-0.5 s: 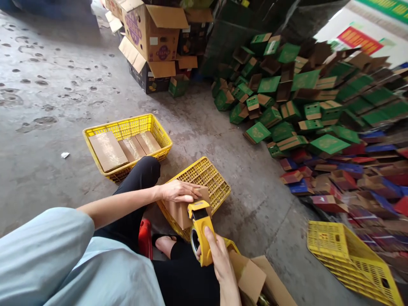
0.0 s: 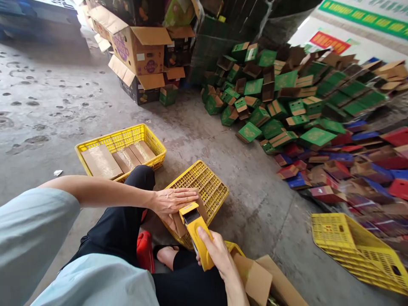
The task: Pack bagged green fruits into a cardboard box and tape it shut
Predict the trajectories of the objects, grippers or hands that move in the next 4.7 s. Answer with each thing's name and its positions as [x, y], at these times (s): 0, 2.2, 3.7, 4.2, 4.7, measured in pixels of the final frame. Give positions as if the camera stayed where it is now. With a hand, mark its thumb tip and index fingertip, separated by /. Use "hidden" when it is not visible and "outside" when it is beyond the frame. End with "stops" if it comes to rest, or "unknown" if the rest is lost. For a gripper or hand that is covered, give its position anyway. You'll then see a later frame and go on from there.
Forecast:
small brown cardboard box: [184, 214] [184, 204] [179, 200] [179, 211] [181, 216]
yellow tape dispenser: [198, 234] [223, 280] [191, 240] hidden hidden
left hand: [175, 233]/[198, 203] [172, 218]/[190, 195] [184, 180]/[179, 188] [180, 183]/[178, 196] [178, 182]/[175, 193]
right hand: [198, 226]/[197, 237] [224, 273]/[227, 295] [191, 227]/[190, 244] unknown

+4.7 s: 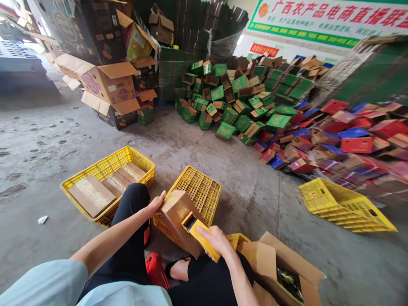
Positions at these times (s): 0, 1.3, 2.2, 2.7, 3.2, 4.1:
small brown cardboard box: [180, 220] [176, 215] [175, 216] [177, 216] [176, 215] [179, 210]
yellow tape dispenser: hidden [190, 224] [193, 232] [199, 239] [198, 240] [204, 251]
left hand: [170, 188]/[171, 201] [166, 226]/[175, 201] [171, 236]/[183, 213] [171, 239]/[184, 214] [175, 242]/[188, 219] [182, 246]/[195, 228]

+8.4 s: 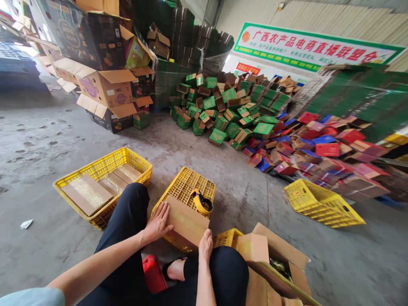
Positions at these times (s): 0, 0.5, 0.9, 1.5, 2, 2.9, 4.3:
left hand: [172, 225]/[170, 206] [175, 221]/[180, 211] [172, 218]/[174, 206] [182, 229]/[185, 216] [175, 227]/[175, 211] [174, 224]/[179, 214] [175, 216]/[175, 203]
right hand: [205, 224]/[210, 227] [176, 222]/[180, 212] [185, 226]/[194, 218] [176, 232]/[180, 220] [181, 234]/[190, 224] [173, 220]/[179, 213] [193, 229]/[202, 222]

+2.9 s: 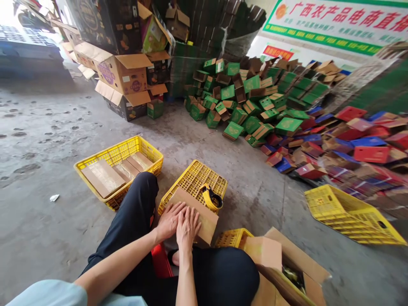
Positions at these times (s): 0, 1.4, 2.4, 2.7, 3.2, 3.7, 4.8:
left hand: [182, 218]/[187, 208] [184, 210]/[184, 197] [179, 207]/[182, 198] [180, 211]/[182, 199] [189, 222]/[188, 206] [187, 231]/[189, 216] [182, 226]/[187, 213]
right hand: [181, 214]/[187, 207] [201, 225]/[210, 220] [183, 217]/[189, 207] [200, 228]/[209, 222] [204, 230]/[214, 225] [204, 230]/[211, 223] [186, 233]/[191, 218]

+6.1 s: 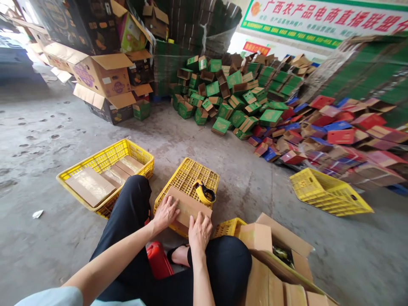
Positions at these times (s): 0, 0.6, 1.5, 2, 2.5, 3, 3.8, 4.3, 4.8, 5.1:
left hand: [178, 208]/[179, 200] [178, 205]/[180, 204] [181, 211]/[177, 193] [188, 229]/[187, 208] [176, 224]/[172, 204] [171, 219]/[173, 204] [169, 217]/[174, 203] [174, 214]/[174, 201] [192, 230]/[191, 210] [199, 240]/[200, 221]
right hand: [194, 216]/[200, 212] [174, 213]/[180, 202] [192, 218]/[201, 210] [191, 222]/[197, 213] [185, 221]/[196, 213] [174, 217]/[183, 209] [166, 207]/[171, 199] [196, 224]/[205, 217] [201, 224]/[208, 218] [200, 225]/[205, 217]

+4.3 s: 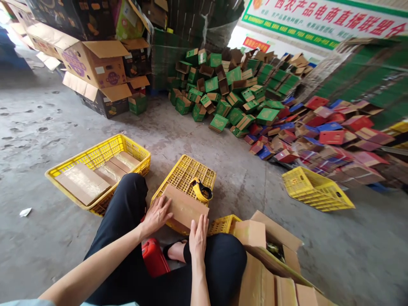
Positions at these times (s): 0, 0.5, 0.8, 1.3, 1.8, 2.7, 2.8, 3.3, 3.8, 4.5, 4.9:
left hand: [172, 212]/[171, 199] [189, 228]/[189, 208] [195, 237]/[197, 219] [173, 217]/[175, 203] [167, 211]/[167, 196] [165, 212]/[167, 198] [165, 211]/[167, 198] [184, 231]/[191, 217] [171, 215]/[171, 197] [166, 218]/[169, 198] [172, 219]/[170, 197]
right hand: [194, 222]/[202, 215] [198, 222]/[205, 216] [197, 222]/[202, 214] [195, 224]/[198, 214] [179, 217]/[191, 212] [182, 225]/[191, 215] [184, 225]/[194, 217] [189, 226]/[193, 217] [185, 223]/[195, 216] [177, 212]/[184, 203] [196, 220]/[204, 216]

